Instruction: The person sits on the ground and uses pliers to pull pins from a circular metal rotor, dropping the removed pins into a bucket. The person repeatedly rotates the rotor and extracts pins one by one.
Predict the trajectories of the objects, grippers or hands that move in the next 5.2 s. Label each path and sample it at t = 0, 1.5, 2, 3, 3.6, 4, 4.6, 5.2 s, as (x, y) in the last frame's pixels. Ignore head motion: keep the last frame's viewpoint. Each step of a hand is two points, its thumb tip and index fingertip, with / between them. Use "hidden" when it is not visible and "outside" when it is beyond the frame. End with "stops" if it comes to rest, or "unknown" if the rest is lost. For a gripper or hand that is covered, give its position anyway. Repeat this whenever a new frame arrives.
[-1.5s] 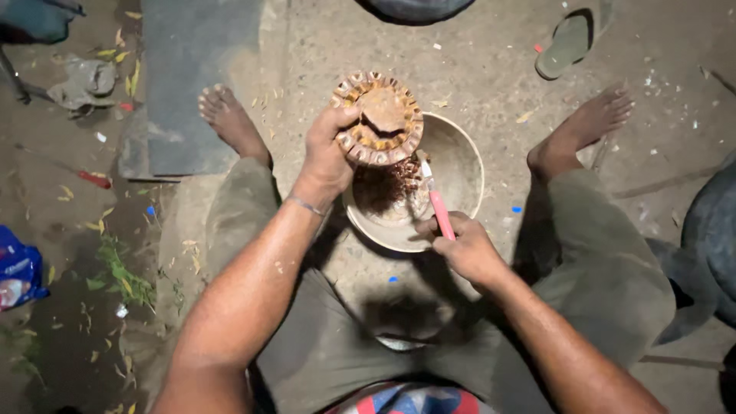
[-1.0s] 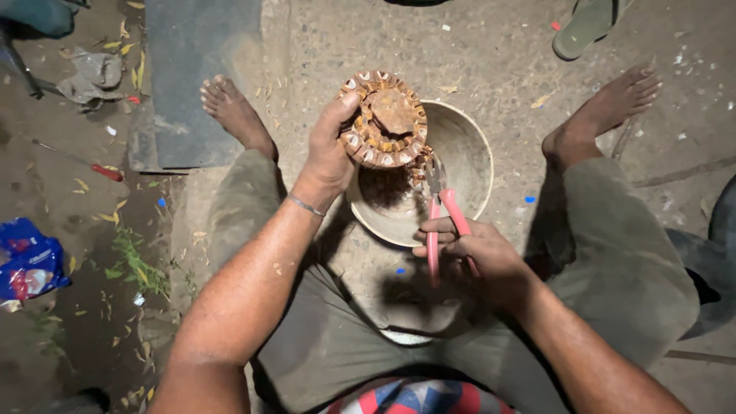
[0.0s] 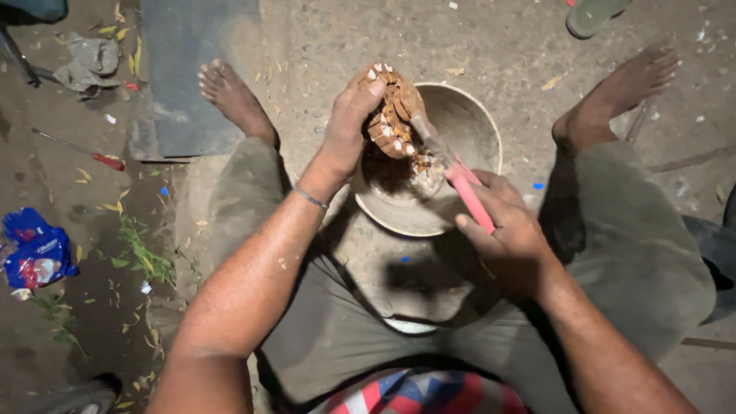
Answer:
rusty circular metal rotor: (393, 110) (433, 105) (420, 109) (370, 114) (330, 139) (342, 145) (353, 136) (340, 137)
pink-handled pliers: (455, 171) (484, 178) (470, 186) (461, 172) (430, 192) (435, 191) (442, 181) (403, 222)
left hand: (376, 84)/(395, 80) (416, 60)/(435, 87) (401, 62)/(436, 72) (306, 26)/(331, 85) (275, 61)/(327, 107) (316, 55)/(351, 112) (334, 98)/(332, 75) (305, 62)/(336, 98)
right hand: (464, 223)/(458, 175) (475, 230)/(473, 230) (466, 247)/(458, 239) (474, 208)/(465, 179) (443, 228)/(431, 203) (455, 231)/(442, 192) (428, 219)/(468, 165) (405, 269)/(410, 252)

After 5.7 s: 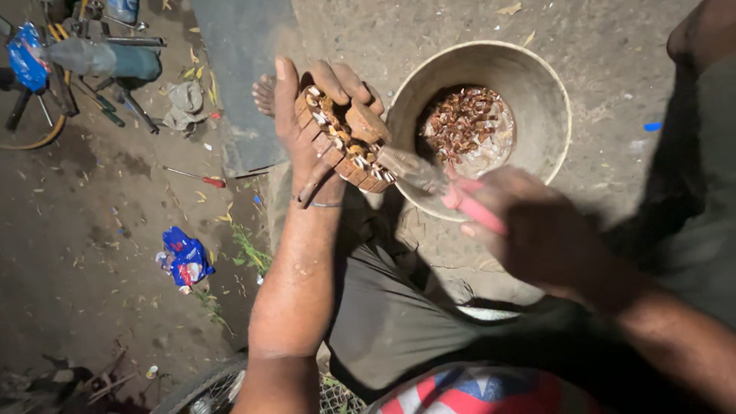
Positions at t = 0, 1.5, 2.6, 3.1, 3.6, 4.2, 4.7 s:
rusty circular metal rotor: (346, 137) (441, 102) (373, 143) (390, 148) (410, 138) (460, 76) (464, 81)
pink-handled pliers: (453, 191) (524, 173) (488, 178) (475, 196) (491, 195) (529, 166) (565, 144)
left hand: (275, 63)/(333, 100) (388, 44)/(406, 67) (319, 60)/(366, 107) (356, 62)/(389, 117) (383, 60)/(383, 102) (429, 43)/(459, 40) (453, 53)/(433, 57)
right hand: (471, 229)/(462, 186) (516, 212)/(527, 205) (500, 233)/(489, 192) (489, 241)/(476, 205) (503, 215)/(517, 203) (514, 229)/(513, 212) (548, 172)/(564, 147)

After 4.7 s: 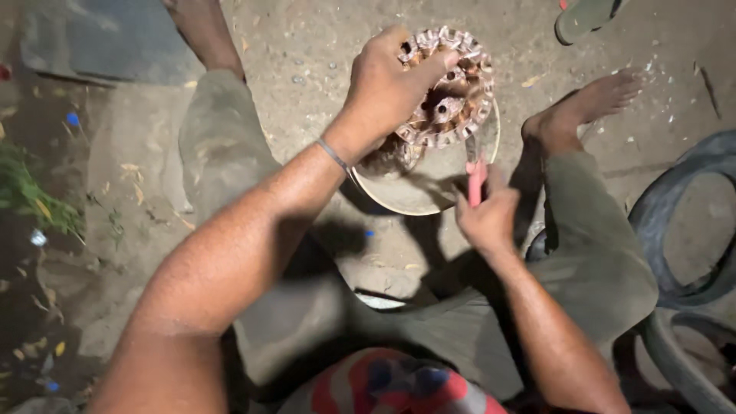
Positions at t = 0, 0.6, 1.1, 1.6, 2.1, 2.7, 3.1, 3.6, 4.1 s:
rusty circular metal rotor: (445, 87) (441, 100) (418, 125) (412, 50) (441, 64) (464, 100) (471, 119) (387, 43) (383, 47)
pink-handled pliers: (475, 169) (502, 160) (485, 174) (465, 143) (450, 186) (440, 188) (425, 196) (451, 134) (465, 191)
left hand: (450, 59)/(425, 53) (433, 35)/(440, 48) (411, 60)/(442, 73) (396, 31)/outside (436, 68)/outside (457, 139)/(493, 41) (462, 154)/(501, 59) (349, 16)/(378, 13) (338, 21)/(373, 15)
right hand: (456, 187)/(473, 172) (501, 170)/(530, 169) (512, 179)/(533, 168) (458, 173)/(479, 176) (462, 219)/(438, 199) (428, 229)/(435, 215) (411, 238)/(417, 237) (451, 162)/(476, 146) (454, 228)/(470, 203)

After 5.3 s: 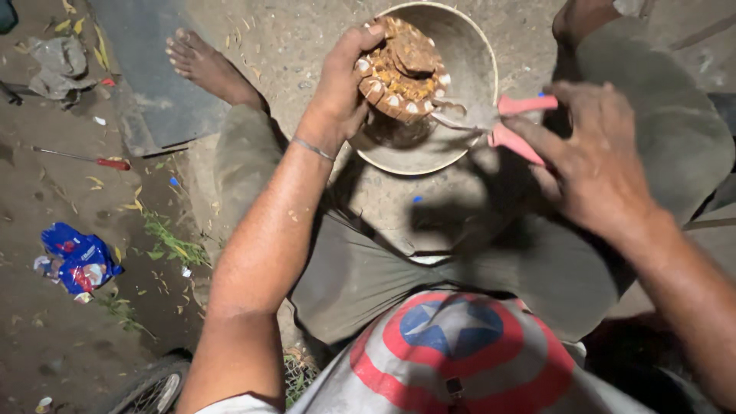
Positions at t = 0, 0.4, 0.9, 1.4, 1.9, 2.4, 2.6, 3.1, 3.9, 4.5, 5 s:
rusty circular metal rotor: (403, 69) (411, 84) (413, 93) (417, 103) (393, 60) (398, 76) (399, 71) (379, 44) (397, 56) (416, 71) (418, 71)
pink-handled pliers: (499, 121) (498, 112) (487, 122) (486, 139) (473, 108) (436, 172) (427, 185) (424, 161) (441, 170) (446, 169) (448, 169)
left hand: (372, 29)/(392, 30) (388, 37)/(416, 46) (398, 50)/(422, 61) (407, 57)/(428, 65) (359, 25)/(378, 29) (386, 62)/(399, 45) (381, 61)/(401, 32) (318, 27)/(363, 5) (348, 29)/(380, 17) (423, 84)/(409, 20) (428, 104)/(411, 25)
right hand: (534, 171)/(513, 120) (538, 159)/(513, 109) (529, 167)/(507, 118) (512, 166)/(519, 138) (500, 150)/(515, 111) (428, 219)/(440, 183) (411, 244)/(418, 240) (409, 233)/(412, 224) (424, 211)/(410, 204) (449, 226)/(437, 186) (441, 228)/(430, 182)

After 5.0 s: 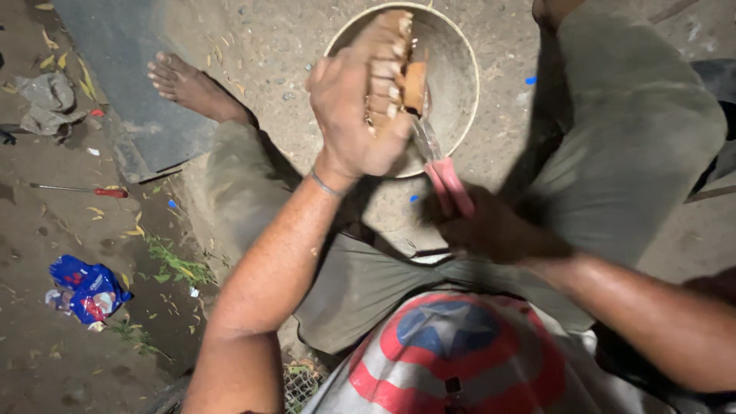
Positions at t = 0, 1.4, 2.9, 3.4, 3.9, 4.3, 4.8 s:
rusty circular metal rotor: (393, 76) (366, 80) (379, 77) (349, 64) (317, 33) (362, 65) (364, 63)
pink-handled pliers: (438, 168) (481, 117) (421, 186) (425, 168) (459, 168) (444, 156) (441, 164)
left hand: (406, 108)/(381, 31) (310, 33)/(337, 36) (314, 70)/(357, 37) (296, 56)/(329, 33) (271, 24)/(288, 3) (326, 54)/(345, 24) (330, 55)/(353, 29)
right hand: (436, 228)/(422, 183) (499, 156)/(486, 125) (395, 268)/(392, 248) (418, 226)/(416, 219) (446, 213)/(453, 201) (438, 204)/(429, 190) (453, 209)/(437, 164)

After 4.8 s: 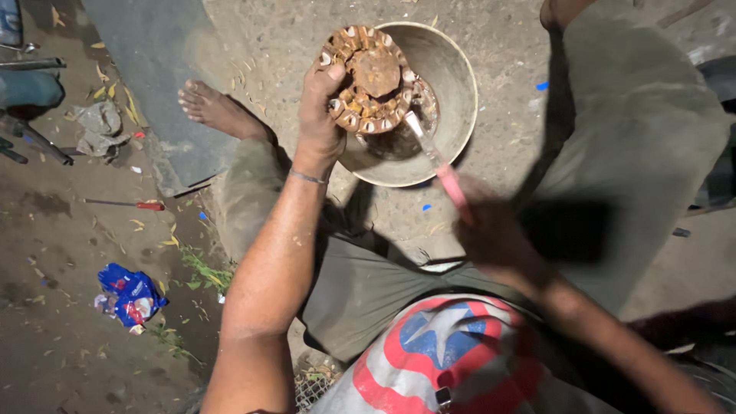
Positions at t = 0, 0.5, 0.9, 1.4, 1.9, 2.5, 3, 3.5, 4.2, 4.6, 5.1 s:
rusty circular metal rotor: (366, 79) (380, 92) (384, 102) (364, 76) (365, 76) (368, 70) (369, 70) (404, 114) (419, 91) (390, 68) (380, 70)
pink-handled pliers: (444, 171) (459, 140) (456, 136) (428, 162) (442, 151) (431, 146) (440, 131) (420, 83) (496, 30) (514, 49) (441, 131)
left hand: (333, 74)/(354, 49) (336, 57)/(369, 57) (354, 61)/(386, 68) (336, 68)/(354, 39) (330, 61)/(353, 39) (322, 72)/(374, 48) (315, 60)/(372, 45) (361, 65)/(426, 75) (384, 80)/(413, 60) (371, 57)/(378, 30) (364, 63)/(364, 34)
right hand: (458, 215)/(440, 172) (488, 179)/(466, 139) (505, 174)/(479, 135) (435, 216)/(433, 207) (446, 199)/(453, 193) (434, 194)/(429, 168) (447, 189)/(449, 164) (440, 127)/(440, 91) (468, 93)/(464, 96) (491, 117)/(484, 123) (468, 170)/(439, 159)

